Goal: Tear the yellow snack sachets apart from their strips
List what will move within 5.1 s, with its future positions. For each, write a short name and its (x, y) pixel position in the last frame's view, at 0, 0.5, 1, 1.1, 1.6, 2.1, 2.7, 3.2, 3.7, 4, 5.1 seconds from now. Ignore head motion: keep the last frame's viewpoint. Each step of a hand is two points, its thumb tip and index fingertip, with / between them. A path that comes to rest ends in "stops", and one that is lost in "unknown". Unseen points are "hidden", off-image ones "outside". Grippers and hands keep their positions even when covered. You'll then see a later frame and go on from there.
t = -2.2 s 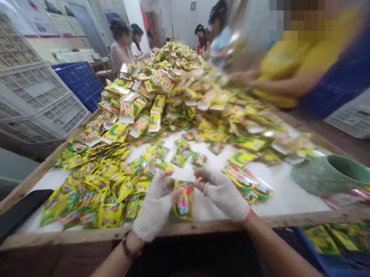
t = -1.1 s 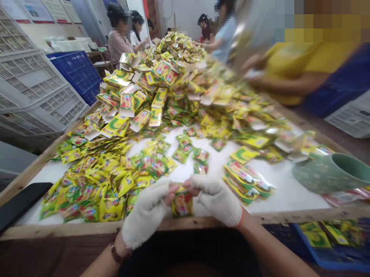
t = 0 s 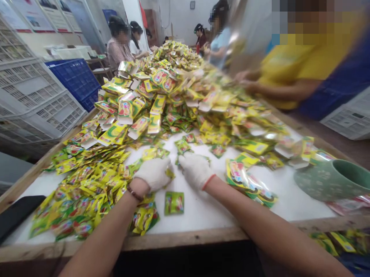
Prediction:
small yellow snack box: (138, 128) (138, 128) (138, 128) (138, 128) (138, 128) (138, 128) (147, 126) (160, 181) (167, 170) (170, 174) (173, 178)
bunch of yellow-green snack sachets: (182, 160) (184, 157) (182, 163) (181, 162) (182, 157) (185, 156) (181, 158) (171, 195) (189, 154) (186, 168) (180, 177)
left hand: (168, 175)/(169, 168) (170, 168)/(170, 170) (179, 156)/(172, 160) (178, 156)/(171, 159) (176, 157)/(169, 148) (183, 147)/(180, 143) (154, 132)/(157, 132) (164, 183)/(161, 179) (167, 175)/(166, 161) (169, 180)/(169, 168) (175, 181)/(176, 162)
right hand: (183, 165)/(181, 163) (190, 157)/(185, 155) (188, 158)/(188, 162) (188, 158)/(188, 162) (190, 155)/(190, 158) (183, 151)/(182, 155) (179, 154)/(178, 157) (174, 189)/(167, 189) (188, 151)/(193, 160) (182, 165)/(185, 169) (180, 187)/(181, 194)

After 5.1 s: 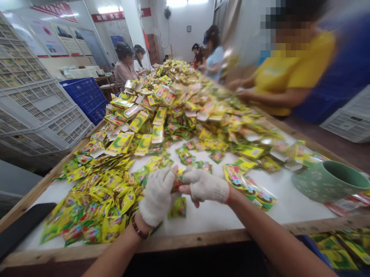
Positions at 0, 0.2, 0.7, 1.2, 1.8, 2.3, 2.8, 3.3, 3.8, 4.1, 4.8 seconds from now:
small yellow snack box: (175, 182) (182, 193) (188, 210) (189, 216) (191, 219) (192, 220) (230, 203) (226, 202) stops
bunch of yellow snack sachets: hidden hidden hidden hidden hidden hidden hidden hidden (194, 150) (181, 169) (180, 168)
green snack sachet: (177, 207) (177, 207) hidden hidden hidden hidden (187, 212) hidden hidden hidden hidden
left hand: (177, 185)/(177, 167) (185, 194)/(188, 180) (186, 201)/(176, 191) (184, 201)/(180, 190) (182, 204)/(185, 206) (180, 210)/(188, 206) (183, 212)/(183, 209) (162, 154)/(158, 151) (167, 161)/(164, 159) (178, 167)/(173, 165) (178, 165)/(174, 163)
right hand: (181, 189)/(182, 195) (183, 198)/(189, 205) (193, 200)/(196, 191) (194, 201)/(191, 190) (195, 202)/(194, 207) (196, 208)/(188, 206) (207, 174)/(203, 175) (192, 155)/(191, 154) (198, 154)/(198, 152) (185, 166)/(184, 163) (185, 164)/(189, 165)

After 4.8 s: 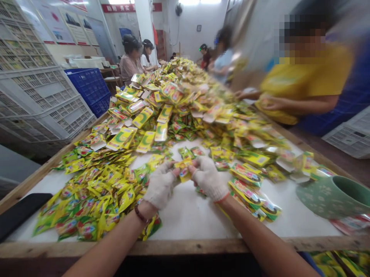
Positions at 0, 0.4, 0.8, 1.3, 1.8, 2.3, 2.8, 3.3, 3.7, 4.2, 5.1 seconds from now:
small yellow snack box: (161, 132) (161, 132) (163, 127) (166, 126) (186, 152) (178, 180) (180, 181) (179, 179) (182, 180) (189, 195) (189, 220)
bunch of yellow snack sachets: (184, 169) (193, 167) (191, 167) (196, 163) (200, 160) (201, 165) (199, 170) (197, 171) (194, 172) hidden hidden
left hand: (184, 167)/(178, 163) (170, 149)/(169, 153) (168, 134)/(161, 128) (171, 136)/(166, 129) (180, 157)/(179, 151) (178, 184)/(177, 173) (184, 186)/(178, 175) (182, 183)/(176, 173) (183, 185)/(181, 169) (189, 192)/(191, 185) (185, 210)/(186, 203)
right hand: (190, 166)/(194, 167) (192, 164)/(192, 162) (190, 163)/(192, 159) (192, 157)/(194, 159) (198, 156)/(197, 158) (196, 168)/(199, 168) (196, 170)/(197, 169) unknown

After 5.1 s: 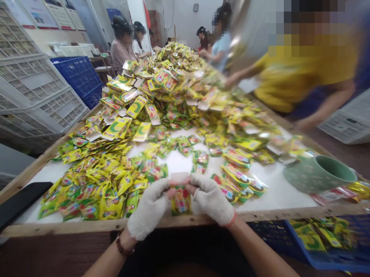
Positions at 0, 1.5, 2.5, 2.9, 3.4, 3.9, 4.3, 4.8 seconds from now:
small yellow snack box: (181, 198) (215, 170) hidden hidden hidden hidden hidden hidden
small yellow snack box: (142, 132) (142, 132) (142, 132) (142, 132) (142, 132) (153, 117) (160, 146) (161, 157)
bunch of yellow-green snack sachets: hidden hidden (169, 149) (169, 147) (172, 146) (178, 140) (180, 146) (177, 145)
left hand: (178, 189)/(179, 184) (155, 158)/(153, 159) unknown
right hand: (186, 186)/(183, 187) (208, 149)/(209, 155) (179, 149)/(182, 148) (177, 144)/(181, 144) (174, 152)/(171, 149) (178, 138)/(177, 138) (176, 145)/(179, 145) (175, 145)/(177, 145)

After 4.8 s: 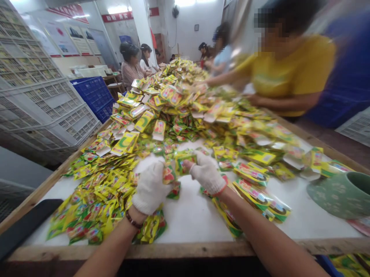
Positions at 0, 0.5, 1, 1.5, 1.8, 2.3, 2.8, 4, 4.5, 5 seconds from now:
small yellow snack box: (168, 172) (171, 181) (176, 183) (175, 181) (173, 179) (173, 180) (181, 198) (186, 223) (188, 222) (189, 224)
bunch of yellow-green snack sachets: (185, 162) (187, 178) (186, 173) (184, 168) (180, 171) (180, 174) hidden hidden hidden hidden
left hand: (173, 178)/(164, 170) (175, 184)/(168, 175) (181, 187)/(175, 176) (181, 186)/(171, 172) (179, 182)/(168, 173) (179, 181)/(169, 171) (183, 193)/(181, 178) (184, 204)/(176, 203) (183, 207)/(179, 192) (184, 206)/(184, 207)
right hand: (183, 161)/(185, 161) (188, 177)/(182, 174) (183, 170)/(186, 172) (184, 163)/(187, 166) (178, 170)/(179, 169) (183, 174)/(180, 175) (186, 192)/(187, 196) (196, 204)/(191, 201) (200, 210)/(187, 197) (194, 202)/(190, 209)

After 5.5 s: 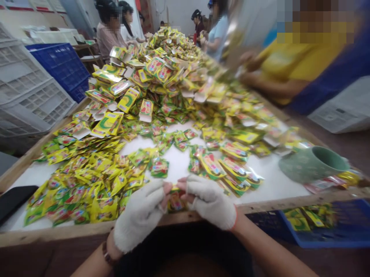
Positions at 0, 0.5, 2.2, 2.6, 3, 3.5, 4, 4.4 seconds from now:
small yellow snack box: (175, 198) (239, 167) hidden hidden hidden hidden hidden hidden
stack of yellow snack boxes: (231, 171) (231, 171) outside (355, 221) (323, 214) (323, 214) (323, 214) hidden
small yellow snack box: hidden (210, 182) (210, 182) (210, 182) (219, 184) (224, 169) hidden hidden
left hand: (166, 198)/(175, 189) (192, 172)/(193, 174) unknown
right hand: (183, 194)/(174, 192) (238, 154)/(234, 149) outside outside/(361, 217) (244, 157)/(233, 148) (241, 163)/(233, 156) unknown

